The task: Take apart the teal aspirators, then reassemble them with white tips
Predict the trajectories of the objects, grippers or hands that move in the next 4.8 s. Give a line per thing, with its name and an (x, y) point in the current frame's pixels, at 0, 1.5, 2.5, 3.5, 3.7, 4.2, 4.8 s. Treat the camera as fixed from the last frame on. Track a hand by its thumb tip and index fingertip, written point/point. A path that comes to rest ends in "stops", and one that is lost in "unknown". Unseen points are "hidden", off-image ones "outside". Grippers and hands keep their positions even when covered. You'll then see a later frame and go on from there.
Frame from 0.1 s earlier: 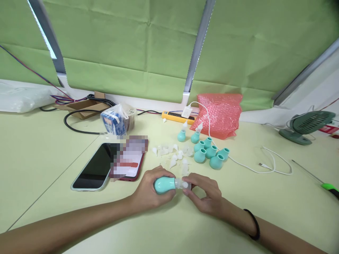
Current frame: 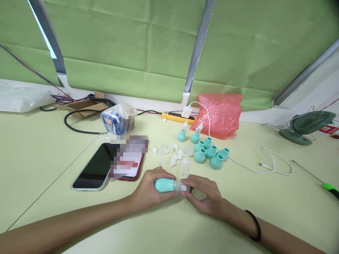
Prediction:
white aspirator tip: (185, 167) hidden (186, 176) (186, 182) (185, 179) (184, 181) (182, 184)
left hand: (179, 194)/(177, 182) (181, 189)/(179, 180) (179, 187)/(178, 180) (177, 188)/(177, 184) (177, 185)/(176, 183) (176, 186)/(175, 186) (176, 190)/(176, 187)
right hand: (184, 194)/(182, 183) (191, 165)/(182, 164) (194, 178)/(189, 175) (192, 184)/(185, 181) (190, 181)/(183, 178) (189, 184)/(183, 179) (186, 188)/(181, 185)

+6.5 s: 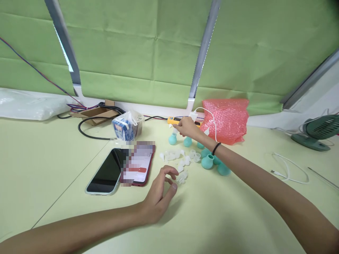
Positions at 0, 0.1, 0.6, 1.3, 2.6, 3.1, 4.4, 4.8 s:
clear plastic chamber: (182, 177) (182, 177) (182, 177) (182, 177) (188, 182) (187, 182) (186, 185) (185, 186)
left hand: (175, 183)/(178, 176) (175, 183)/(179, 177) (176, 190)/(182, 181) (181, 203)/(189, 199) (171, 185)/(182, 177) (170, 182)/(180, 180) (180, 185)/(185, 186) (180, 185)/(186, 185)
right hand: (174, 125)/(179, 133) (174, 125)/(180, 134) (173, 127)/(176, 131) (179, 125)/(180, 123) (189, 185)/(187, 181) (191, 185)/(186, 183) (191, 190)/(185, 184) (189, 190)/(184, 185)

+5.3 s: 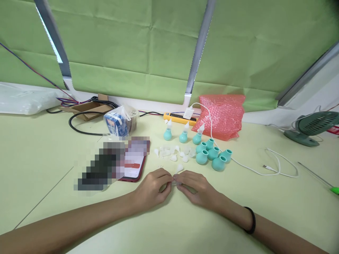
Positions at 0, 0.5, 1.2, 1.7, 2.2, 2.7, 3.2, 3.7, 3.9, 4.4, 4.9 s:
teal aspirator bulb: (202, 157) (202, 157) (202, 157) (202, 157) (202, 157) (201, 160) (189, 185) (189, 179) (193, 182) (192, 186) (192, 190)
clear plastic chamber: (175, 181) (177, 182) (174, 182) (175, 182) (180, 184) (178, 187) (175, 174) (175, 173) (178, 178) (177, 184) (180, 191)
left hand: (171, 182)/(177, 183) (172, 184)/(176, 183) (173, 186)/(177, 179) (175, 185)/(178, 184) (175, 187)/(178, 186) (175, 191)/(179, 185) (173, 181)/(175, 169) (171, 179)/(176, 169) (174, 183)/(179, 175) (177, 188)/(181, 180) (177, 196)/(185, 190)
right hand: (181, 187)/(173, 183) (180, 186)/(174, 183) (180, 186)/(172, 183) (181, 186)/(173, 183) (201, 152)/(201, 147) (202, 157)/(198, 150) (189, 193)/(187, 179) (186, 185)/(181, 170) (190, 185)/(185, 176) (189, 188)/(184, 182) (188, 203)/(184, 195)

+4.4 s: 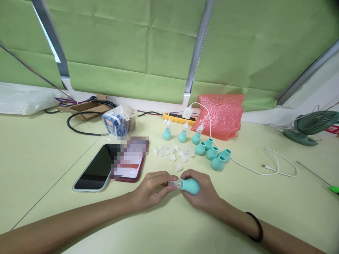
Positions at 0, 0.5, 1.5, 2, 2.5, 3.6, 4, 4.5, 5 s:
teal aspirator bulb: (191, 186) (190, 191) (170, 187) (160, 184) (161, 185) (161, 186) (161, 188) (163, 192) (164, 196)
white aspirator tip: (179, 168) (179, 168) hidden hidden (183, 174) (181, 179) (182, 181) (182, 184) (183, 186)
clear plastic chamber: (175, 184) (177, 192) (170, 175) (171, 177) (173, 179) (173, 182) (173, 184) (174, 186) (175, 189)
left hand: (174, 188)/(179, 181) (175, 197)/(183, 191) (170, 181)/(172, 176) (171, 180)/(170, 179) (173, 183)/(174, 181) (175, 187)/(178, 183) (175, 188)/(178, 182) (176, 191)/(180, 186) (176, 194)/(179, 185)
right hand: (187, 189)/(182, 182) (186, 203)/(182, 195) (180, 193)/(177, 175) (186, 175)/(175, 169) (184, 175)/(181, 173) (186, 179)/(184, 178) (186, 185)/(181, 179) (186, 189)/(180, 183) (187, 194)/(182, 187)

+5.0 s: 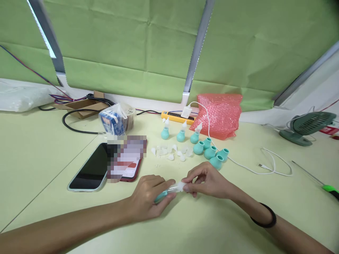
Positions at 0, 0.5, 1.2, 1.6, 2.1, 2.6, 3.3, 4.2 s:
teal aspirator bulb: (161, 196) (161, 198) (160, 193) (160, 187) (178, 158) (156, 134) (153, 136) (153, 136)
white aspirator tip: (180, 186) (178, 188) (178, 184) (178, 179) (194, 138) (157, 123) (154, 125) (154, 125)
clear plastic chamber: (172, 189) (172, 191) (171, 186) (170, 183) (187, 146) (157, 128) (153, 129) (153, 129)
left hand: (173, 195)/(176, 185) (171, 195)/(175, 185) (173, 191)/(178, 180) (175, 185)/(176, 190) (165, 181)/(171, 161) (164, 192)/(174, 184) (164, 196)/(172, 195) (165, 204)/(167, 205)
right hand: (185, 194)/(179, 187) (182, 192)/(181, 193) (180, 185)/(178, 183) (181, 179)/(176, 179) (196, 133)/(195, 138) (155, 119)/(156, 125) (155, 124)/(157, 124) (158, 163)/(157, 166)

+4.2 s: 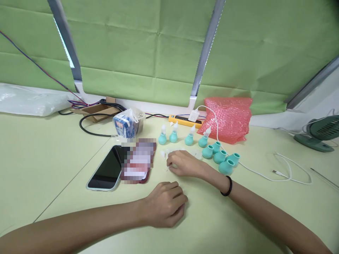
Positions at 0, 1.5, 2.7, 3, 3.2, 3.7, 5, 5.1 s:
clear plastic chamber: (172, 154) (172, 154) (185, 186) (186, 188) (185, 189) (184, 190) (188, 190) (188, 191)
left hand: (181, 205)/(183, 206) (180, 178)/(184, 179) (188, 193)/(190, 177) (184, 188)/(189, 189) (180, 186)/(183, 190) (181, 186)/(183, 193) (185, 186)/(187, 190) (185, 186)/(187, 190)
right hand: (172, 165)/(171, 168) (194, 187)/(190, 187) (193, 180)/(190, 181) (194, 183)/(191, 182) (195, 185)/(192, 185) (192, 190)/(189, 190) (191, 188)/(186, 192) (191, 189)/(186, 192)

